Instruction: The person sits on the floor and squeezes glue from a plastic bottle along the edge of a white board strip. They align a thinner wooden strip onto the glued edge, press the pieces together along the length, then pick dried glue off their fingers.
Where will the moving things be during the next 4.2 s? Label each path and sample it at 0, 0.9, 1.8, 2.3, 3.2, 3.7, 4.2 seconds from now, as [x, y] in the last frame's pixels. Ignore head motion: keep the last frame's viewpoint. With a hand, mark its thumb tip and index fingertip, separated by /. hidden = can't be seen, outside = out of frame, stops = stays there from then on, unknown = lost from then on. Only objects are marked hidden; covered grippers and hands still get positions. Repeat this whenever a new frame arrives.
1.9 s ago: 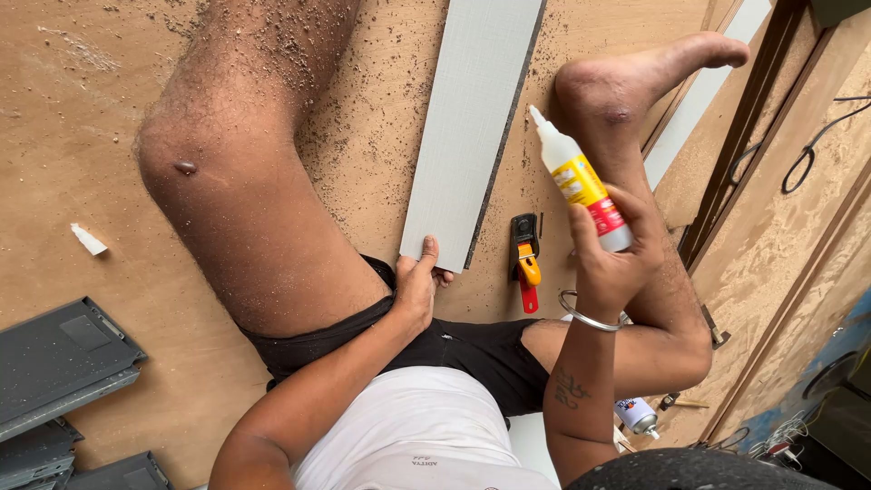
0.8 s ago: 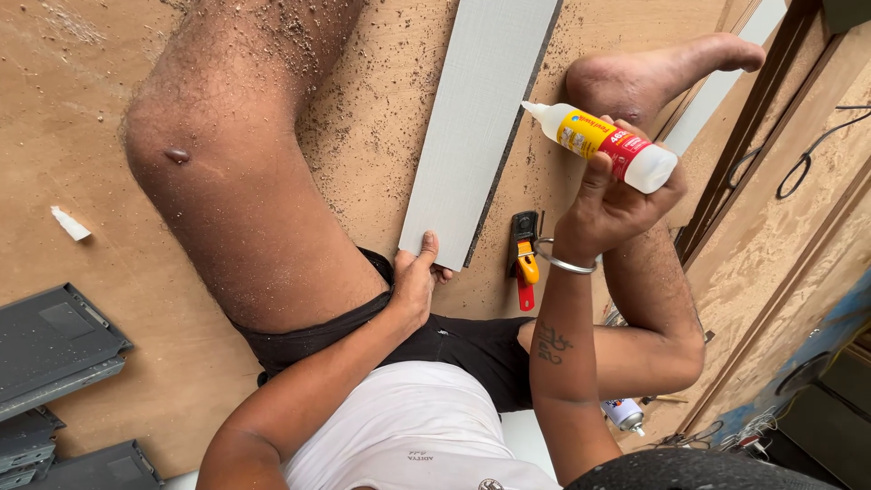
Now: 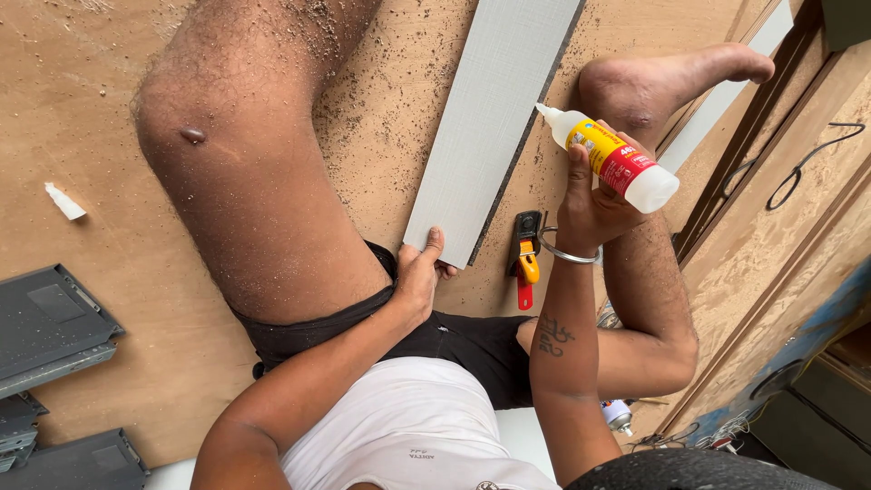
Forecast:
glue bottle with yellow and red label: [612, 158] [610, 161] [583, 192] [570, 215] [547, 248] [539, 266] [526, 287]
long wide white board: [490, 125] [491, 131] [489, 133] [487, 135] [484, 143] [480, 147] [477, 152]
right hand: [580, 145]/[623, 136] [575, 146]/[624, 140] [554, 181]/[598, 170] [538, 205]/[582, 199] [517, 237]/[558, 235] [509, 256]/[549, 251] [497, 279]/[537, 275]

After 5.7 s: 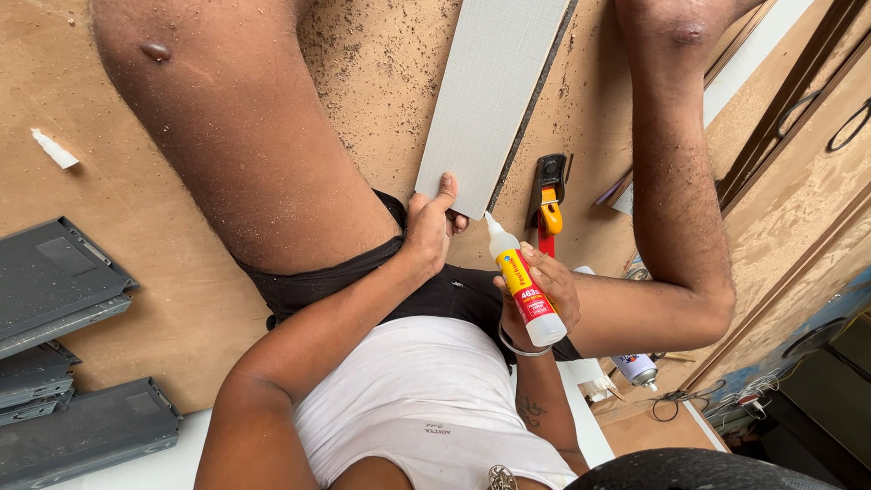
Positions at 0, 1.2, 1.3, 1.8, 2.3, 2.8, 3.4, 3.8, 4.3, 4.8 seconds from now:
glue bottle with yellow and red label: [524, 283] [597, 134] [591, 133] [579, 126] [582, 112] [588, 117] [592, 186] [619, 202] [633, 199] [623, 193]
small white nozzle cap: [54, 148] [54, 148] [54, 148] [54, 148] [54, 148] outside [610, 179] [656, 145] [656, 119] [649, 135]
long wide white board: [490, 98] [519, 66] [521, 60] [529, 39] outside stops
left hand: [448, 170]/[461, 194] [449, 169]/[470, 187] [450, 169]/[471, 187] [447, 170]/[472, 194] [434, 196]/[450, 213] [27, 137]/outside [604, 189]/[646, 174] [669, 160]/[666, 119] [655, 121]/[648, 102] [643, 132]/[646, 99]
right hand: [493, 275]/[532, 270] [624, 113]/[606, 95] [609, 111]/[591, 98] [607, 110]/[571, 93] [569, 132]/[585, 110] [551, 114]/[606, 84] [556, 178]/[605, 153] [583, 201]/[649, 172] [594, 199]/[673, 171] [590, 192]/[672, 164]

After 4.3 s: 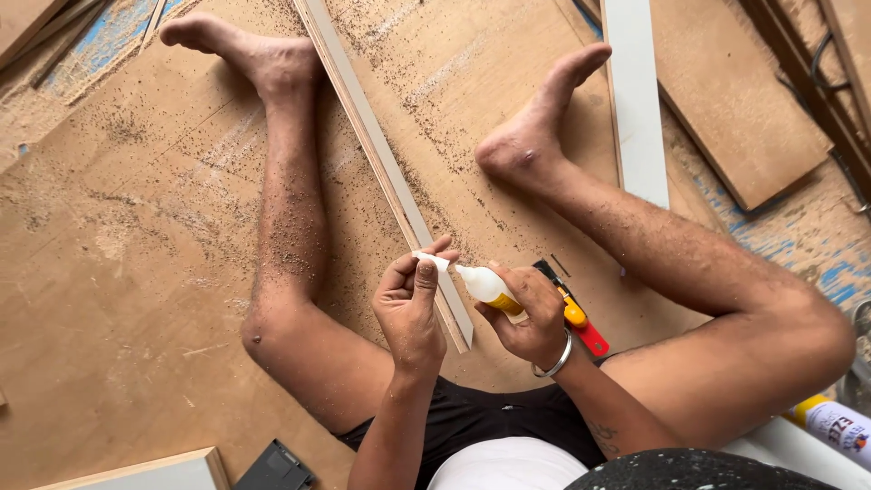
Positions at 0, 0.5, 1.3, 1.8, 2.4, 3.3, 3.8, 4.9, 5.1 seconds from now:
glue bottle with yellow and red label: [493, 289] [494, 286] [492, 319] [534, 376] [564, 356] [537, 153] [521, 33] [491, 7] [491, 7]
small white nozzle cap: [431, 260] [446, 263] [465, 292] [500, 352] [564, 318] [551, 131] [543, 8] outside outside
long wide white board: [373, 143] [373, 143] [373, 143] [373, 143] [373, 143] [373, 143] [373, 143] [396, 180] [421, 167]
left hand: [428, 263]/[436, 250] [441, 265]/[439, 247] [459, 297]/[481, 284] [486, 357]/[506, 347] [517, 355]/[528, 358] [501, 480]/[508, 469] [412, 267]/[403, 248] [472, 282]/[434, 239] [480, 267]/[441, 226]
right hand: [475, 302]/[491, 263] [483, 296]/[496, 257] [486, 346]/[481, 302] [500, 83]/[592, 20] [524, 50]/outside [585, 28]/[617, 2] [505, 48]/[524, 22] [525, 360]/[508, 315] [533, 362]/[516, 310]

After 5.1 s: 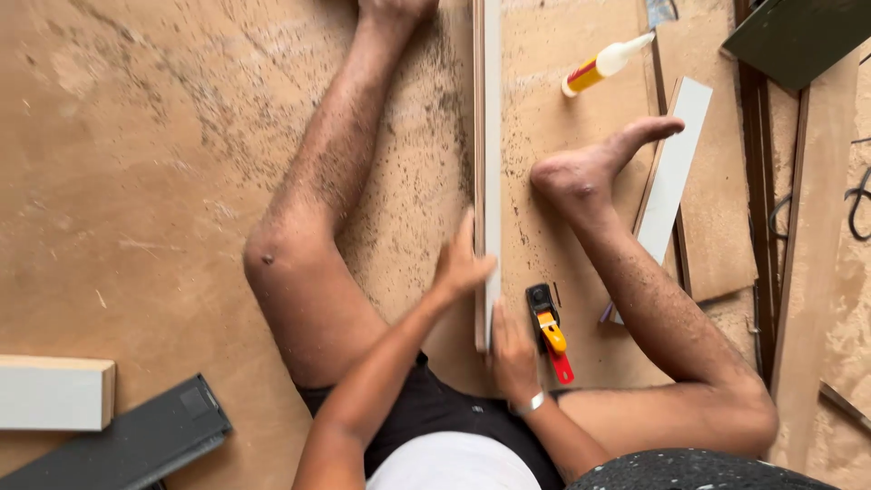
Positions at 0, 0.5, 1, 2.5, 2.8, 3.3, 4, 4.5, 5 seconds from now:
long wide white board: [487, 143] [504, 145] [509, 132] stops
narrow white laminated wooden strip: [666, 188] [666, 188] [708, 179] [487, 157] [486, 153] [491, 151] [490, 169] [495, 175] [504, 204]
left hand: [486, 253]/[464, 204] [449, 215]/[434, 189] [550, 341]/[533, 333] [495, 327]/[474, 282] [488, 329]/[476, 284] [489, 325]/[472, 283] [486, 325]/[478, 293] [455, 179]/[439, 165] [515, 157]/[480, 120]
right hand: [488, 354]/[501, 303] [510, 315]/[510, 282] [664, 220]/[717, 189] [488, 223]/[499, 218] [483, 218]/[496, 215] [488, 219]/[504, 215] [488, 220]/[506, 204] [488, 221]/[513, 200] [497, 223]/[516, 221]

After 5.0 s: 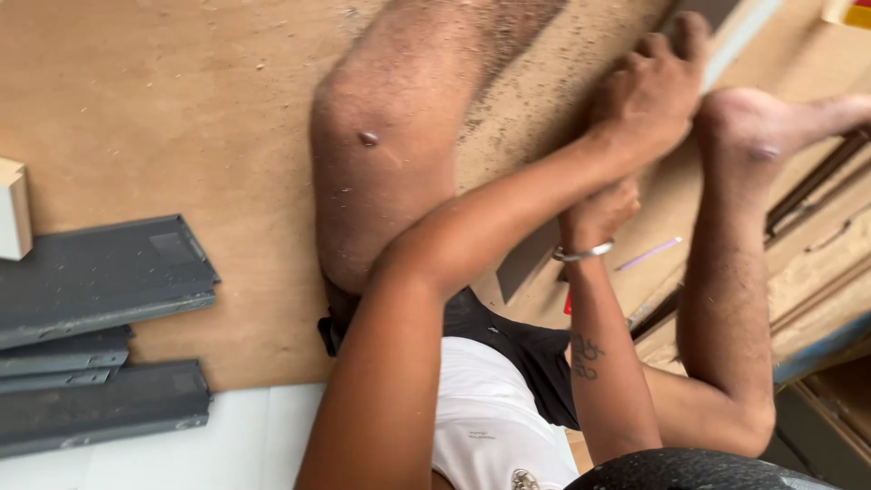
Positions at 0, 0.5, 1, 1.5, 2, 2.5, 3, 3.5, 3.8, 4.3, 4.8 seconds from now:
narrow white laminated wooden strip: [619, 143] [599, 163] [595, 164] [587, 162] [598, 137] [580, 90] [553, 85] [590, 79] [573, 84] [551, 91] [559, 87]
left hand: [678, 91]/[683, 8] [693, 52]/[678, 22] [671, 59]/[662, 14] [664, 80]/[674, 18] [658, 78]/[655, 7] [609, 61]/[603, 33] [588, 40]/[586, 34] [628, 42]/[630, 28] [617, 39]/[623, 22] [593, 38]/[591, 33] [596, 48]/[614, 4]
right hand: [591, 157]/[609, 162] [593, 164]/[595, 170] [572, 169]/[596, 171] [564, 160]/[592, 161] [572, 150]/[600, 145] [548, 128]/[572, 130] [562, 220]/[572, 204] [547, 221]/[550, 220] [543, 223]/[547, 218] [532, 224]/[537, 220] [546, 220]/[548, 216]

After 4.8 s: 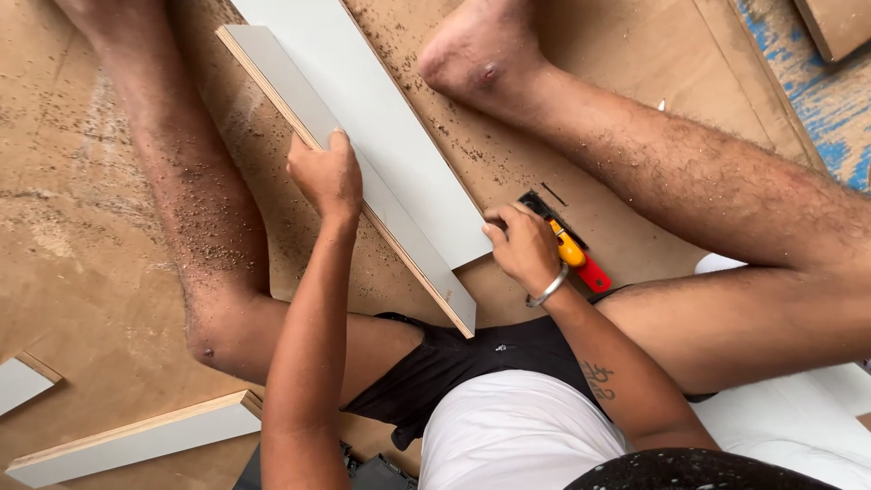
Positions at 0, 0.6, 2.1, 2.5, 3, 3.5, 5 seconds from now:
narrow white laminated wooden strip: [354, 180] [357, 183] [358, 195] [360, 192] [354, 190] [357, 184] [373, 186]
left hand: [335, 142]/[310, 119] [335, 144]/[334, 138] [330, 145]/[332, 150] [332, 147]/[330, 158] [330, 146]/[334, 153] [334, 147]/[341, 149] [339, 137]/[340, 123]
right hand: [487, 225]/[489, 219] [473, 218]/[482, 208] [432, 304]/[430, 240] [438, 301]/[435, 238] [437, 301]/[433, 240] [440, 298]/[433, 238] [431, 289]/[425, 233]

